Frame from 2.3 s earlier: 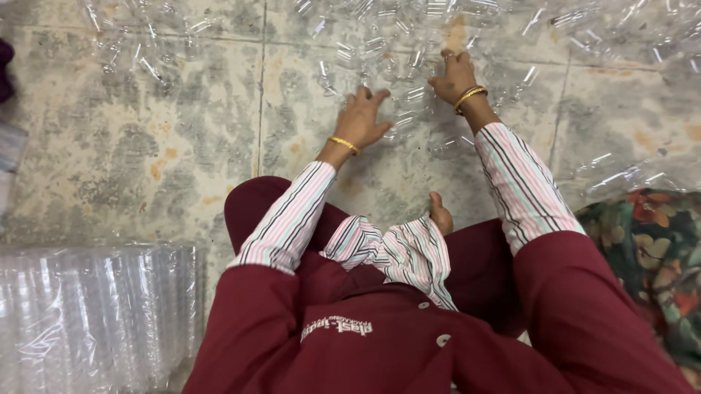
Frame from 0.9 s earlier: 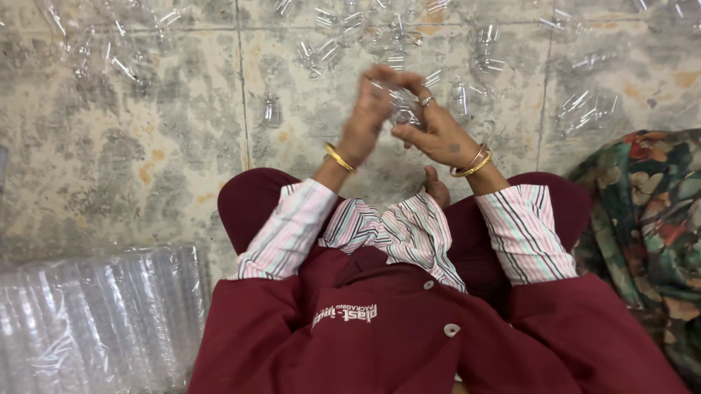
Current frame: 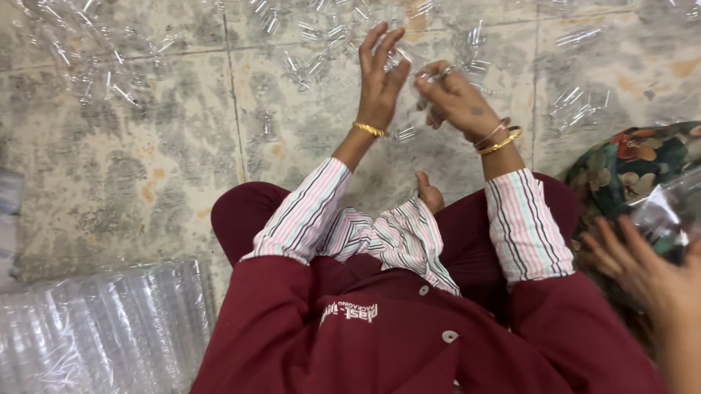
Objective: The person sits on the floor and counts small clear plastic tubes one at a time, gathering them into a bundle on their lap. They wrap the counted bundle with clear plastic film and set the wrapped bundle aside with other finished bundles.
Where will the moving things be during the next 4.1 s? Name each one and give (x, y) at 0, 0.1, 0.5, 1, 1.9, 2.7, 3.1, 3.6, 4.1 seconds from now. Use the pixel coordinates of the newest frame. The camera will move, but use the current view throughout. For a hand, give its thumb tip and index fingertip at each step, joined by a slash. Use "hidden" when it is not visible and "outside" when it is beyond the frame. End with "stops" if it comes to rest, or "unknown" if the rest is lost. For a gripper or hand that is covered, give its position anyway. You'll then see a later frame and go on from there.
bundle of clear plastic tubes: (422, 77) (417, 88) (449, 57) (440, 55) (419, 76) (415, 72) (466, 55) (462, 45) (447, 52)
left hand: (412, 64)/(406, 34) (422, 90)/(414, 51) (360, 35)/(349, 11) (337, 87)/(346, 52) (387, 99)/(384, 59) (336, 63)/(313, 43) (397, 52)/(402, 25) (351, 85)/(366, 74) (320, 52)/(320, 18)
right hand: (423, 79)/(421, 77) (412, 87)/(407, 76) (477, 53)/(438, 35) (459, 47)/(432, 40) (445, 57)/(403, 62) (439, 59)/(398, 68) (503, 33)/(455, 34) (496, 30)/(451, 29) (476, 32)/(435, 36)

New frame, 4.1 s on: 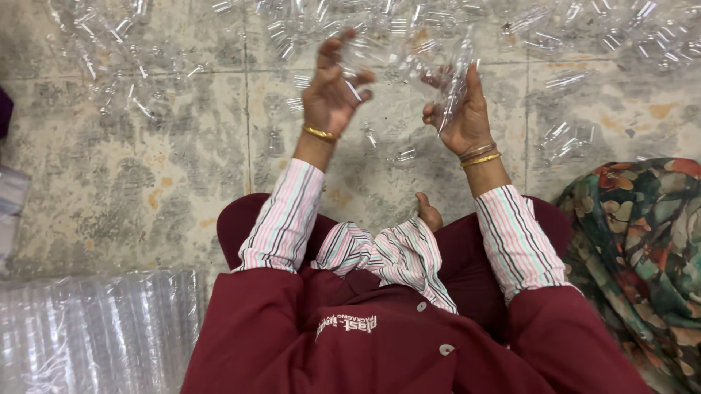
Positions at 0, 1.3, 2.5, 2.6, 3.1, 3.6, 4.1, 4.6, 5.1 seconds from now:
bundle of clear plastic tubes: (452, 83) (406, 99) (357, 195) (378, 217) (377, 233) (359, 210) (343, 208) (344, 206) (358, 206)
left hand: (340, 77)/(341, 48) (346, 75)/(364, 65) (301, 200)/(306, 174) (341, 235)/(344, 202) (361, 264)/(365, 231) (352, 260)/(349, 231) (339, 255)/(332, 227) (338, 251)/(333, 222) (345, 248)/(340, 217)
right hand: (479, 67)/(442, 70) (453, 83)/(408, 91) (398, 208)/(409, 182) (414, 221)/(409, 212) (532, 344)/(546, 340) (494, 393)/(516, 380) (525, 324)/(569, 303) outside outside

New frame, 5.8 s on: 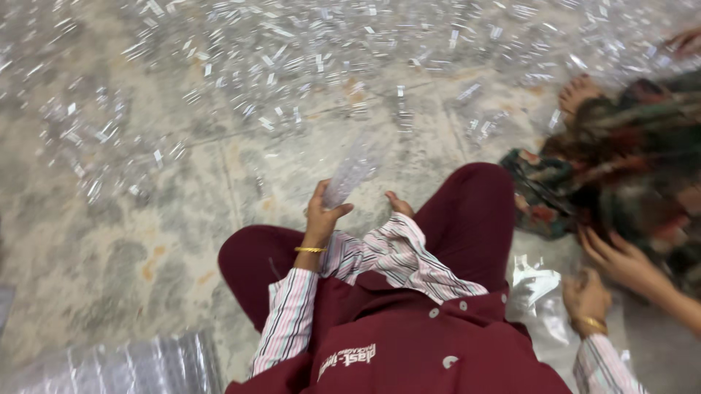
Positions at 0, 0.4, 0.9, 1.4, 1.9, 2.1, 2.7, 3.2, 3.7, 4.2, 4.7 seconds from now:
bundle of clear plastic tubes: (350, 173) (350, 177) (352, 175) (352, 176) (351, 178) (376, 183) (263, 182) (234, 165) (249, 155) (219, 200) (222, 209)
clear plastic film bag: (541, 298) (553, 286) (582, 265) (658, 228) (698, 192) (601, 177) (419, 170) (397, 203) (388, 200) (363, 200) (366, 196)
left hand: (352, 208)/(340, 183) (352, 210)/(341, 187) (353, 210)/(342, 187) (352, 210)/(342, 186) (356, 211)/(344, 187) (387, 219)/(374, 193) (352, 191)/(330, 173) (342, 188)/(318, 166) (327, 186)/(318, 181) (318, 196)/(291, 185) (314, 191)/(292, 180)
right hand: (563, 274)/(577, 270) (577, 263)/(585, 266) (623, 255)/(628, 254) (681, 234)/(686, 234) outside (546, 166)/(555, 159) (451, 144)/(465, 142) (414, 163)/(422, 163) (413, 156)/(422, 156) (398, 189)/(378, 175) (409, 173)/(388, 161)

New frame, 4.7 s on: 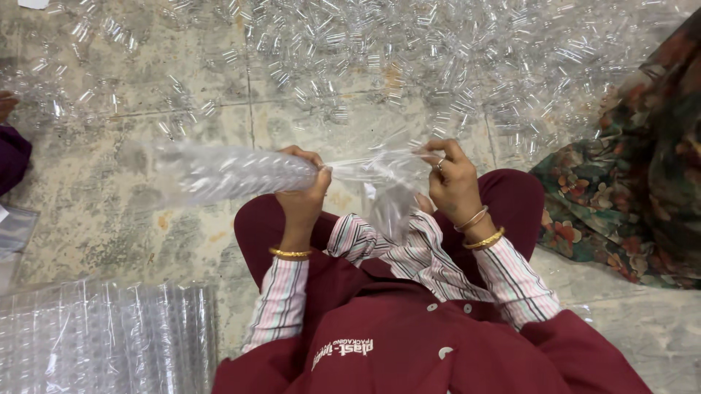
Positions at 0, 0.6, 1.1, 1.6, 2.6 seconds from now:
bundle of clear plastic tubes: (241, 173) (365, 168) (362, 165) (377, 180) (357, 227)
clear plastic film bag: (386, 184) (443, 113) (460, 117) (402, 160) (362, 221)
left hand: (334, 170)/(314, 155) (342, 212)/(320, 181) (342, 206)/(322, 169) (370, 208)/(371, 180) (378, 271)/(387, 254)
right hand: (433, 168)/(414, 152) (429, 155)/(407, 98) (429, 154)/(389, 112) (353, 259)/(298, 229) (350, 231)/(339, 221)

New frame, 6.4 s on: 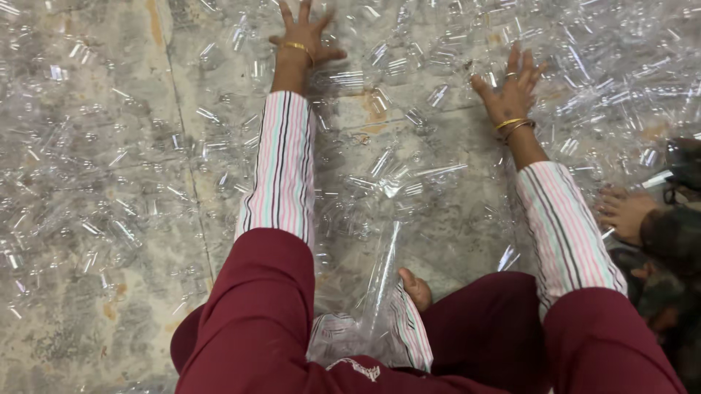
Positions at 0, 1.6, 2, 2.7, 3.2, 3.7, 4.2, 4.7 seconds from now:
bundle of clear plastic tubes: hidden hidden hidden hidden hidden hidden (232, 316) (331, 378)

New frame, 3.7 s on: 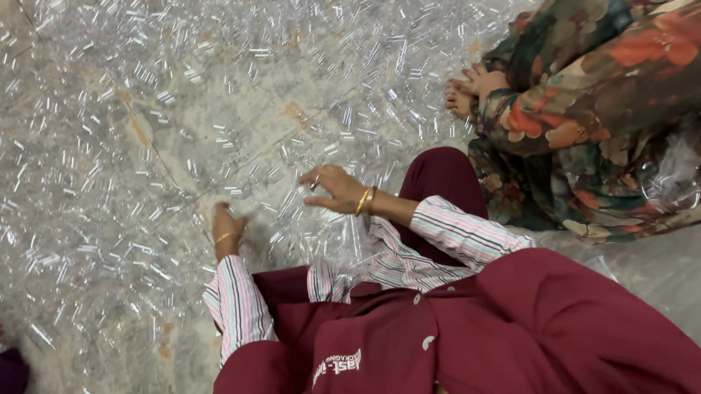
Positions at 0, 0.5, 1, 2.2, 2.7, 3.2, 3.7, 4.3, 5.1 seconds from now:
bundle of clear plastic tubes: hidden (255, 229) (328, 218) (388, 168) (357, 198) (374, 190) (393, 164) (374, 167) (377, 158)
left hand: (248, 213)/(225, 198) (259, 224)/(236, 224) (308, 238)/(304, 233) (312, 209)/(301, 185) (338, 214)/(340, 181) (295, 192)/(271, 177) (309, 189)/(291, 185) (334, 184)/(332, 159) (305, 159)/(289, 142)
right hand: (306, 204)/(300, 182) (306, 230)/(299, 204) (328, 229)/(314, 214) (384, 164)/(379, 159) (363, 210)/(351, 192) (377, 169)/(352, 192) (403, 139)/(371, 159) (380, 146)/(358, 163) (391, 135)/(362, 152)

